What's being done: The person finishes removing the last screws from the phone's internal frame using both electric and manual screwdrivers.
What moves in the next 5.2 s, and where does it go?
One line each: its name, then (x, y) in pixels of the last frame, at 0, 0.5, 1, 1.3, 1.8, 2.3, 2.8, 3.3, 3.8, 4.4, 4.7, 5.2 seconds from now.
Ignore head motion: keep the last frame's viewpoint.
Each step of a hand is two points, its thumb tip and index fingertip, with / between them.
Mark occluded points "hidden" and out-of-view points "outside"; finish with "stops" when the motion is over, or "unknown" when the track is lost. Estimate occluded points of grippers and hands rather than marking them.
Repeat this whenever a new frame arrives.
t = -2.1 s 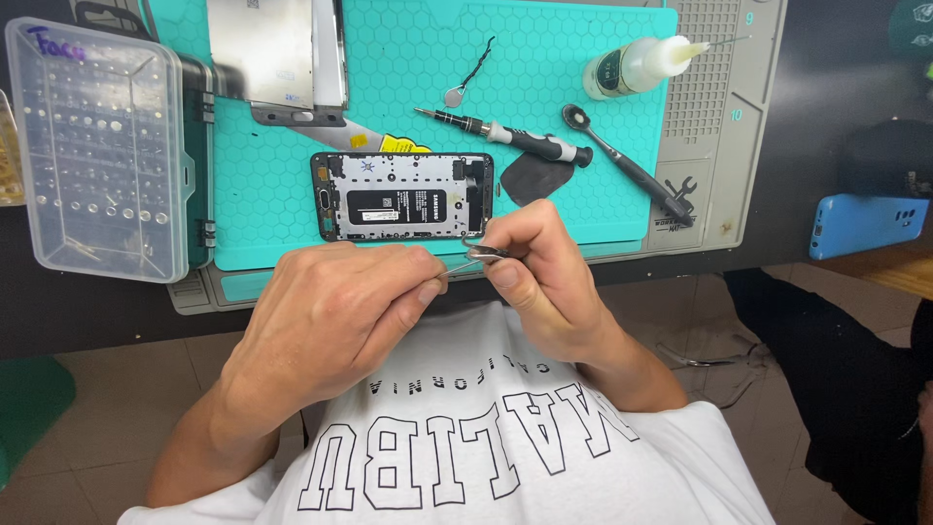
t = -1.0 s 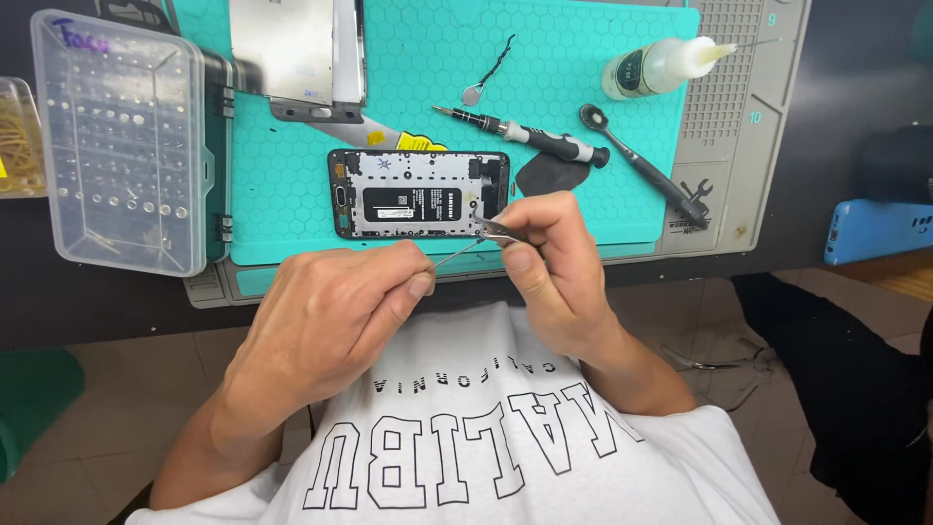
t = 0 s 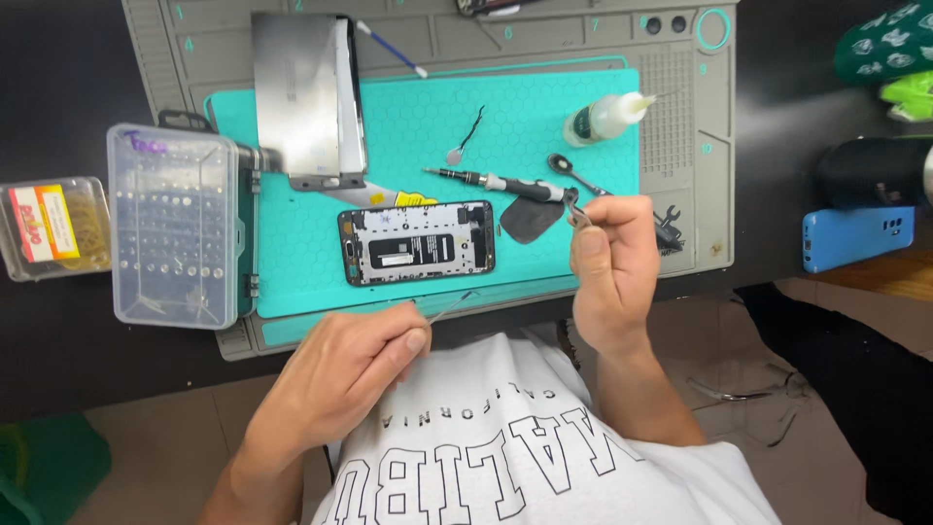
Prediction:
yellow and blue electric rotary tool: (437, 315) (551, 312) (675, 317) (734, 289) (792, 278) (804, 251) (799, 254) (807, 254) (808, 253) (814, 259) (826, 273) (695, 328)
curved metal tweezers: (579, 216) (546, 157) (570, 160) stops
left hand: (417, 330)/(406, 365) (546, 329)/(547, 356) (693, 260)/(689, 289) (758, 235)/(746, 268) (828, 238)/(790, 280) (845, 213)/(802, 258) (837, 218)/(799, 262) (845, 219)/(808, 260) (849, 218)/(810, 261) (852, 226)/(817, 268) (872, 241)/(825, 284) (730, 286)/(715, 317)
right hand: (594, 232)/(585, 223) (584, 155)/(588, 164) (817, 225)/(798, 234) outside outside outside outside outside outside outside outside outside/(917, 206)

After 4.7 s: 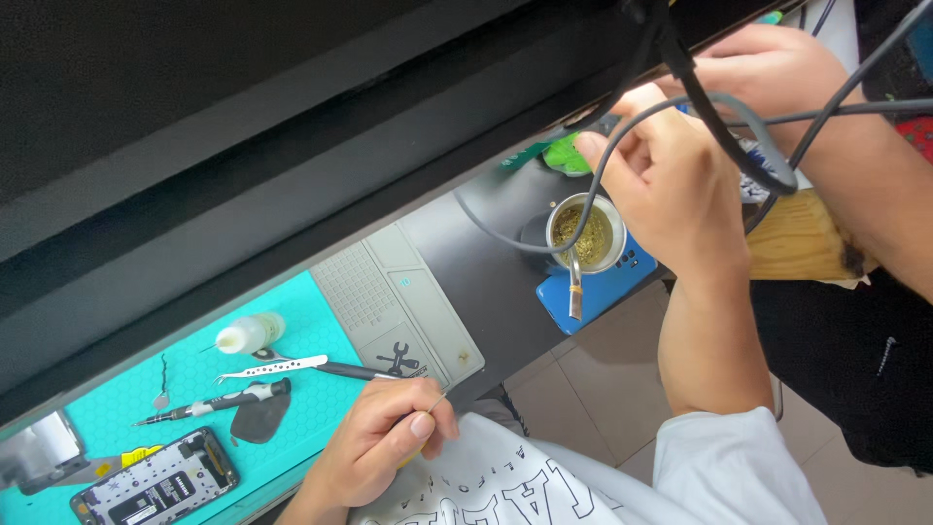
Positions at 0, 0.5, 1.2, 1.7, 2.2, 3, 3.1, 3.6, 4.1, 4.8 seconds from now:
yellow and blue electric rotary tool: (414, 449) outside outside outside outside outside outside outside outside outside
green-handled scalpel: hidden hidden hidden hidden (288, 462) (288, 462) (284, 460) (294, 482) outside outside
left hand: (427, 415)/(450, 439) (321, 506)/(363, 511) (227, 524)/outside (245, 519)/outside (218, 524)/outside outside/(276, 519) (236, 523)/(276, 511) outside (252, 524)/(295, 505) outside
right hand: (586, 142)/(617, 139) (522, 368)/(505, 335) (246, 471)/(237, 441) (267, 443)/(275, 438) outside (427, 331)/(454, 338) (431, 330)/(455, 336) (450, 353)/(449, 302) (440, 358)/(419, 319) (263, 461)/(259, 417)

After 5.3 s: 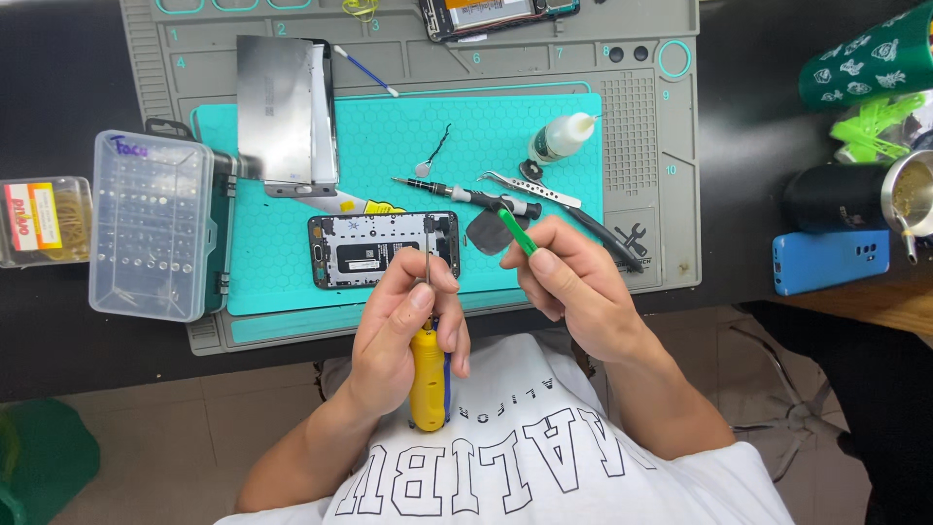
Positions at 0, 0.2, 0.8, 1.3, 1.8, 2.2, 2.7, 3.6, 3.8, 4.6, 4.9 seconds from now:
yellow and blue electric rotary tool: (429, 370) (432, 348) (428, 342) (430, 347) (422, 339) (421, 338) (426, 337) (439, 324) (442, 327) stops
green-handled scalpel: (519, 235) (520, 156) (441, 133) (458, 43) (428, 132) (443, 59) (429, 133) (414, 119) (415, 81) (424, 124) (428, 64)
left hand: (419, 295)/(448, 288) (426, 272)/(456, 273) (430, 270)/(460, 280) (439, 286)/(465, 296) (425, 272)/(453, 280) (426, 270)/(445, 284) (432, 274)/(456, 287) (443, 268)/(480, 239) (448, 273)/(483, 240) (457, 280)/(468, 228) (451, 281)/(460, 225)
right hand: (538, 254)/(505, 264) (539, 227)/(506, 227) (499, 225)/(478, 220) (532, 176)/(505, 176) (496, 221)/(459, 215) (534, 193)/(517, 190) (497, 227)/(477, 219) (511, 212)/(481, 211) (524, 194)/(495, 189) (510, 218)/(485, 211) (540, 202)/(525, 194)

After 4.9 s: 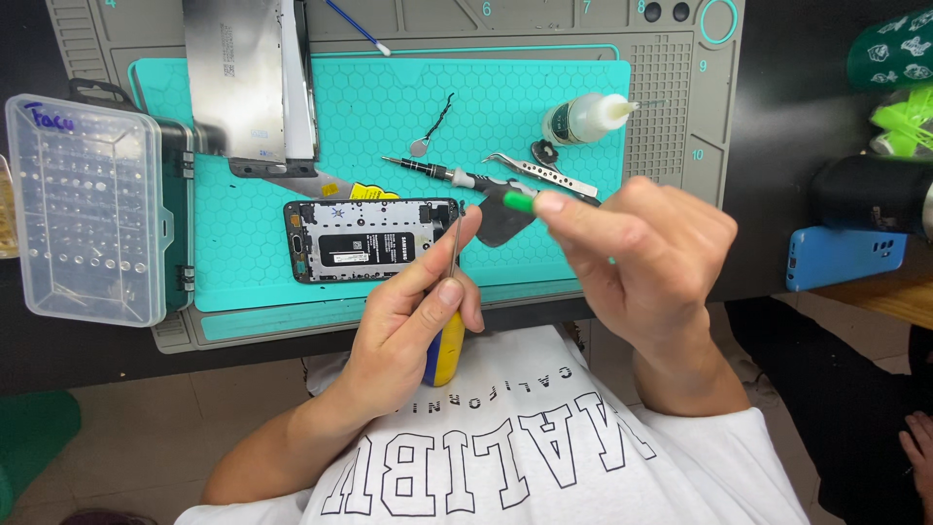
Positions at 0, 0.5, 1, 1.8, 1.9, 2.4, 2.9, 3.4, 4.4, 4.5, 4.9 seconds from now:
yellow and blue electric rotary tool: (446, 343) (445, 356) (440, 366) (442, 369) (443, 370) (444, 377) (442, 373) (445, 381) (455, 374) (452, 375) (449, 392)
green-handled scalpel: (525, 203) (481, 220) (498, 222) (492, 243) (493, 243) (535, 178) (493, 249) (520, 195) (555, 223) (556, 214) (605, 182)
left hand: (453, 289)/(464, 223) (451, 293)/(466, 224) (444, 302)/(473, 231) (450, 298)/(461, 291) (451, 302)/(460, 295) (454, 311)/(466, 304) (454, 304)/(468, 301) (462, 321)/(478, 316) (472, 300)/(480, 301) (473, 301)/(482, 302) (481, 318)/(503, 319)
right hand: (564, 211)/(548, 202) (522, 227)/(499, 214) (517, 244)/(521, 221) (522, 242)/(515, 238) (525, 241)/(511, 239) (556, 182)/(558, 182) (524, 251)/(510, 242) (546, 201)/(542, 192) (504, 246)/(494, 237) (503, 231)/(496, 236) (554, 205)/(538, 228)

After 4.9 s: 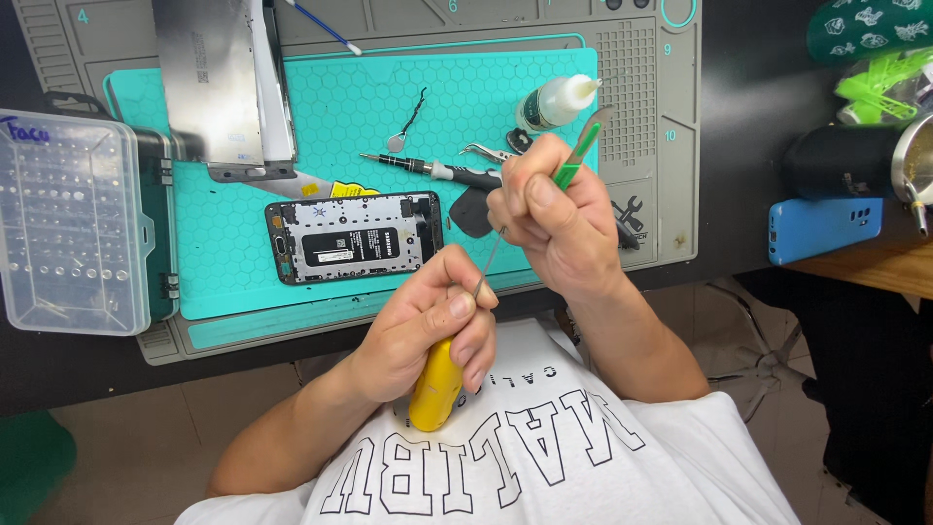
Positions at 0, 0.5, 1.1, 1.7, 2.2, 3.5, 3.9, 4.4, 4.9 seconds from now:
yellow and blue electric rotary tool: (439, 376) (440, 374) (430, 375) (439, 357) (438, 362) (434, 373) (439, 369) (435, 366) (471, 297)
green-handled scalpel: (577, 155) (547, 190) (543, 144) (548, 170) (547, 189) (546, 148) (552, 193) (549, 173) (553, 209)
left hand: (467, 301)/(489, 301) (468, 300)/(490, 300) (455, 297)/(476, 295) (465, 278)/(485, 273) (463, 286)/(484, 283) (467, 302)/(486, 302) (469, 293)/(489, 292) (466, 291)/(484, 292) (455, 307)/(453, 309)
right hand: (529, 181)/(516, 206) (500, 229)/(498, 219) (514, 179)/(508, 211) (500, 194)/(504, 204) (497, 212)/(494, 214) (524, 181)/(505, 153) (502, 214)/(499, 224) (507, 225)/(512, 193) (524, 281)/(559, 246)

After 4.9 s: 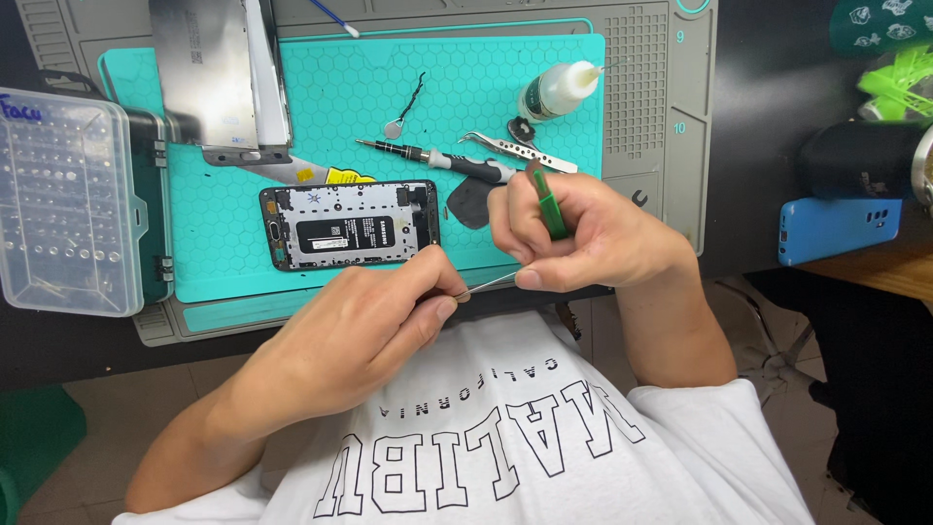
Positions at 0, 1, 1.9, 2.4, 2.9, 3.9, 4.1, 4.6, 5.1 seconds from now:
yellow and blue electric rotary tool: (464, 295) (324, 310) (368, 287) (425, 260) (467, 242) (581, 213) (579, 212) (581, 216) (597, 215)
green-handled scalpel: (550, 207) (500, 156) (500, 136) stops
left hand: (446, 305)/(445, 306) (257, 244)/(279, 238) (350, 313)/(351, 239) (349, 287)/(345, 246) (386, 308)/(373, 198) (308, 250)/(261, 215) stops
right hand: (516, 281)/(552, 245) (504, 187)/(503, 152) (403, 261)/(381, 231) (409, 306)/(417, 225) (457, 269)/(473, 213) (565, 226)/(587, 183) (565, 223)/(583, 181) (565, 226)/(587, 187) (589, 225)/(604, 181)

